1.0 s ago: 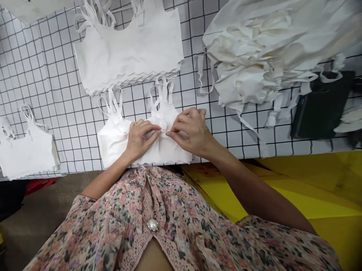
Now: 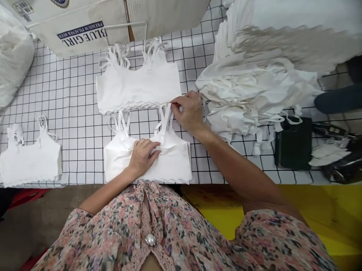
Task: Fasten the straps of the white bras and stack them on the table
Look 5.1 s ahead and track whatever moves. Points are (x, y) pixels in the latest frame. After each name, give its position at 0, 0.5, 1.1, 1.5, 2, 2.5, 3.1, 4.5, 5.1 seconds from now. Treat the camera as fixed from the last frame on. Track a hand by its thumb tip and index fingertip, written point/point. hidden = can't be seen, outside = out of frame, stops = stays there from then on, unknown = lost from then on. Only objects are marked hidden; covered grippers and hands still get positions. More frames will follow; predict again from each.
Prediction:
left hand: (159, 150)/(159, 145) (152, 158)/(156, 153) (149, 172)/(144, 150) (113, 158)/(103, 141) (178, 168)/(179, 145) (186, 172)/(185, 145) (185, 172)/(184, 147) (182, 170)/(183, 146) (163, 166)/(166, 149)
right hand: (172, 105)/(168, 107) (181, 133)/(169, 121) (166, 173)/(176, 151) (217, 115)/(227, 103) (221, 108)/(228, 109) (188, 102)/(190, 102) (174, 105)/(175, 105) (175, 119)/(165, 111) (238, 103)/(230, 101)

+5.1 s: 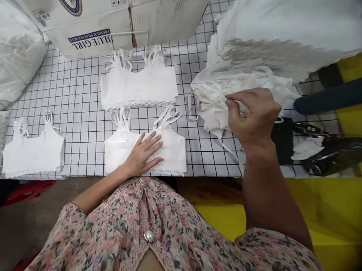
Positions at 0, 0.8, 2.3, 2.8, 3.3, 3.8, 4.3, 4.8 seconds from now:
white bra: hidden (151, 144) (144, 152) (146, 155) stops
white bra: hidden hidden hidden (252, 77) outside (228, 100) (170, 121) (174, 127)
dark green smartphone: (284, 141) (284, 141) (284, 141) (284, 141) (284, 141) (284, 141) (275, 130) (274, 122)
left hand: (160, 159)/(164, 144) (126, 158)/(120, 141) (116, 156)/(112, 144) (113, 150)/(114, 138) (126, 133)/(128, 123) (227, 94)/(215, 91) (163, 96)/(162, 101) (171, 105)/(170, 108)
right hand: (228, 101)/(221, 100) (227, 99)/(221, 99) (173, 157)/(176, 149) (249, 65)/(252, 66) unknown

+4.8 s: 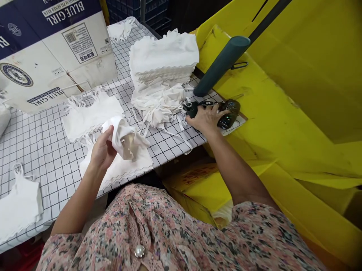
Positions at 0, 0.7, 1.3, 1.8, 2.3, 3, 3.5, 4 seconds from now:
white bra: (124, 138) (126, 143) (126, 142) (127, 144) (127, 144) (125, 142) (125, 144) (114, 138)
dark green smartphone: (192, 112) (206, 102) (200, 108) (199, 109) (191, 111) (193, 111) (194, 117) (195, 127)
left hand: (113, 124)/(116, 126) (114, 128)/(116, 127) (116, 129)/(117, 129) (116, 129)/(116, 130) (116, 129)/(116, 131) (116, 127)/(113, 131) (117, 129)/(115, 133) (101, 116)/(97, 130)
right hand: (188, 115)/(198, 111) (217, 94)/(200, 99) (223, 92)/(189, 105) (209, 92)/(188, 107) (184, 115)/(195, 110) (188, 114)/(199, 109) (179, 108)/(177, 108) (120, 130)/(126, 120)

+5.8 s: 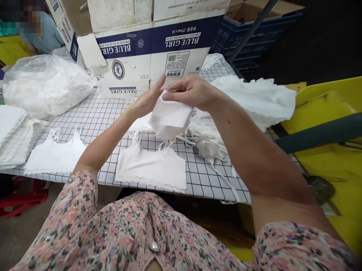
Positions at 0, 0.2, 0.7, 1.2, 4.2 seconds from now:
white bra: (171, 117) (192, 109) (200, 77) (181, 97) (167, 76)
left hand: (176, 72)/(180, 98) (181, 84)/(175, 94) (149, 74)/(141, 85) (149, 73)/(138, 75) unknown
right hand: (161, 97)/(169, 95) (183, 77)/(194, 76) unknown

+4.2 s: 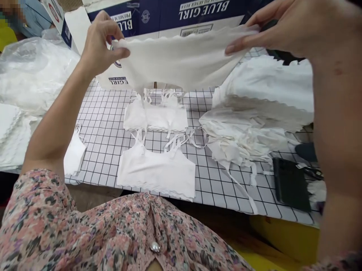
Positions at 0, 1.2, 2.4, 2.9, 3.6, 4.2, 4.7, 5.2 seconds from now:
white bra: (178, 60) (162, 168) (164, 172) (163, 175) (160, 174) (158, 171) (158, 172) (155, 170)
right hand: (216, 55)/(232, 43) (197, 188)/(193, 190) (141, 112)/(147, 111) (144, 120)/(142, 121) (146, 132)/(148, 136) (131, 133)/(141, 134) (145, 107)/(149, 111) (141, 137)/(135, 137)

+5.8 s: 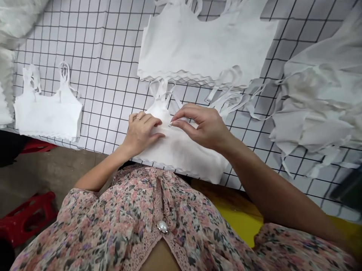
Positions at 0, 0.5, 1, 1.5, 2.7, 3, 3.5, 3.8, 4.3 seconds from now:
left hand: (163, 132)/(159, 127) (163, 134)/(160, 135) (164, 135)/(162, 136) (164, 136)/(162, 137) (164, 136)/(162, 137) (163, 136)/(162, 137) (164, 137)/(162, 139) (164, 136)/(158, 140) (155, 133)/(148, 133)
right hand: (171, 122)/(171, 126) (168, 129)/(169, 135) (166, 129)/(164, 137) (165, 129)/(170, 138) (164, 129)/(166, 135) (168, 132)/(161, 137) (168, 132)/(163, 136) (165, 136)/(160, 137) (155, 95)/(157, 94)

